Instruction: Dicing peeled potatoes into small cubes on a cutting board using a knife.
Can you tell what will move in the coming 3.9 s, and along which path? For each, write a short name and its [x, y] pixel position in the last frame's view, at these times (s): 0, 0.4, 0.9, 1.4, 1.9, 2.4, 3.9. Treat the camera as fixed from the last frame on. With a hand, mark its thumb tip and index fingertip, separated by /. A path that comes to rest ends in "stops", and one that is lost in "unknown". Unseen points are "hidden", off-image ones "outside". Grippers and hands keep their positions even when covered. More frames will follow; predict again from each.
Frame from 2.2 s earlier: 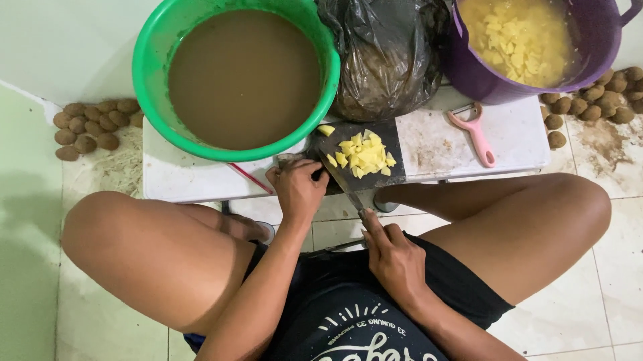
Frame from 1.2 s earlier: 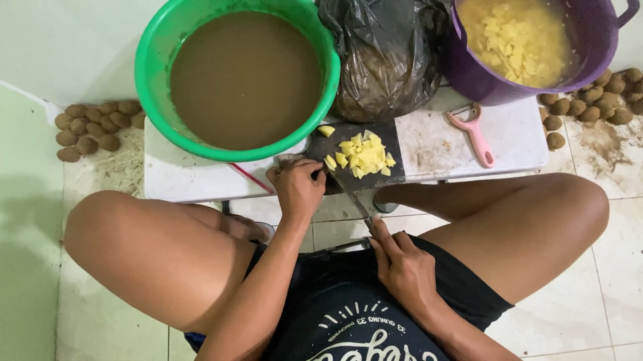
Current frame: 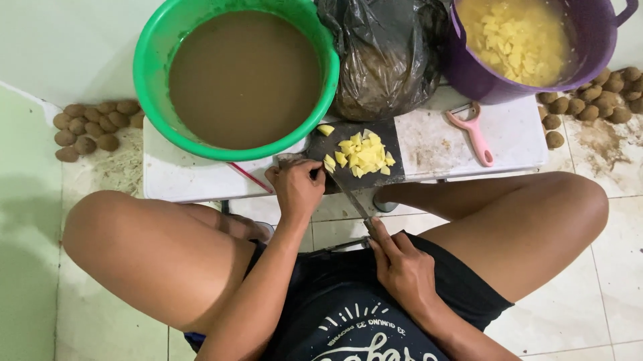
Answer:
right hand: [376, 241]/[375, 217] [370, 231]/[368, 206] [380, 246]/[381, 220] [380, 236]/[378, 214] [385, 248]/[386, 221] [377, 241]/[374, 215] [373, 241]/[371, 216]

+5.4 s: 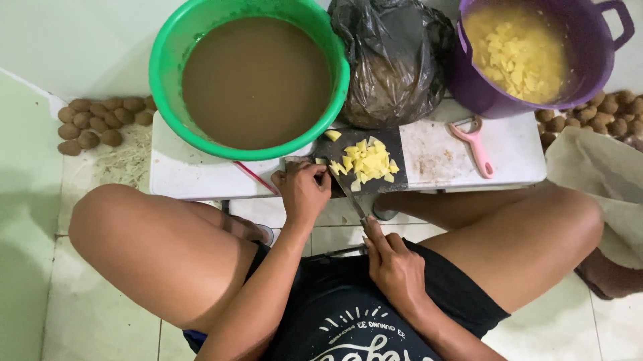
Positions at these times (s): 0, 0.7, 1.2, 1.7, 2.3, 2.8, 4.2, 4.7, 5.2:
kitchen knife: [357, 208] [379, 221] [370, 221] [361, 221] [372, 225] [363, 221] [396, 195] [411, 182] [366, 219]
peeled potato wedge: [333, 135] [333, 135] [333, 135] [333, 135] [333, 135] [333, 135] hidden [338, 144] [304, 171]
left hand: [325, 175]/[324, 172] [318, 174]/[317, 175] [322, 179]/[320, 179] [320, 183]/[321, 177] [319, 179]/[319, 179] [321, 178]/[319, 176] [357, 173]/[352, 162] [327, 162]/[329, 131] [304, 182]/[299, 167]
right hand: [371, 240]/[371, 217] [393, 251]/[395, 232] [383, 252]/[384, 228] [373, 250]/[373, 227] [389, 252]/[390, 234] [376, 254]/[377, 229] [426, 228]/[425, 210] [441, 224]/[444, 198] [390, 257]/[391, 229]

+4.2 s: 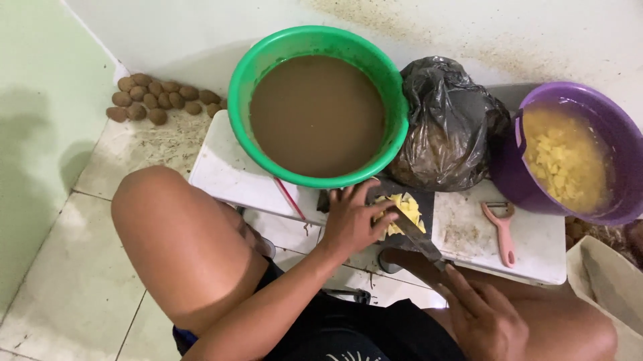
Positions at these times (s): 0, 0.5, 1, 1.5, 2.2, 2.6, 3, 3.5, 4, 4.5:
kitchen knife: [426, 248] [443, 240] [387, 261] [394, 252] [384, 247] [378, 258] [388, 253] stops
peeled potato wedge: hidden [376, 182] [345, 198] [349, 204] [362, 202] [359, 206] [363, 211] [361, 207] [368, 206] [366, 211]
left hand: [396, 216]/[390, 204] [361, 196]/[373, 168] [342, 209]/[341, 194] [344, 213]/[346, 201] [359, 210]/[360, 198] [355, 212]/[357, 208] [362, 219]/[373, 194] [356, 212]/[362, 201] [359, 210]/[357, 203] [357, 211]/[359, 206]
right hand: [448, 288]/[452, 270] [464, 288]/[473, 265] [403, 305]/[409, 278] [401, 285]/[408, 263] [392, 289]/[401, 267] [378, 284]/[389, 263] [398, 260]/[392, 269] [394, 290]/[402, 277] stops

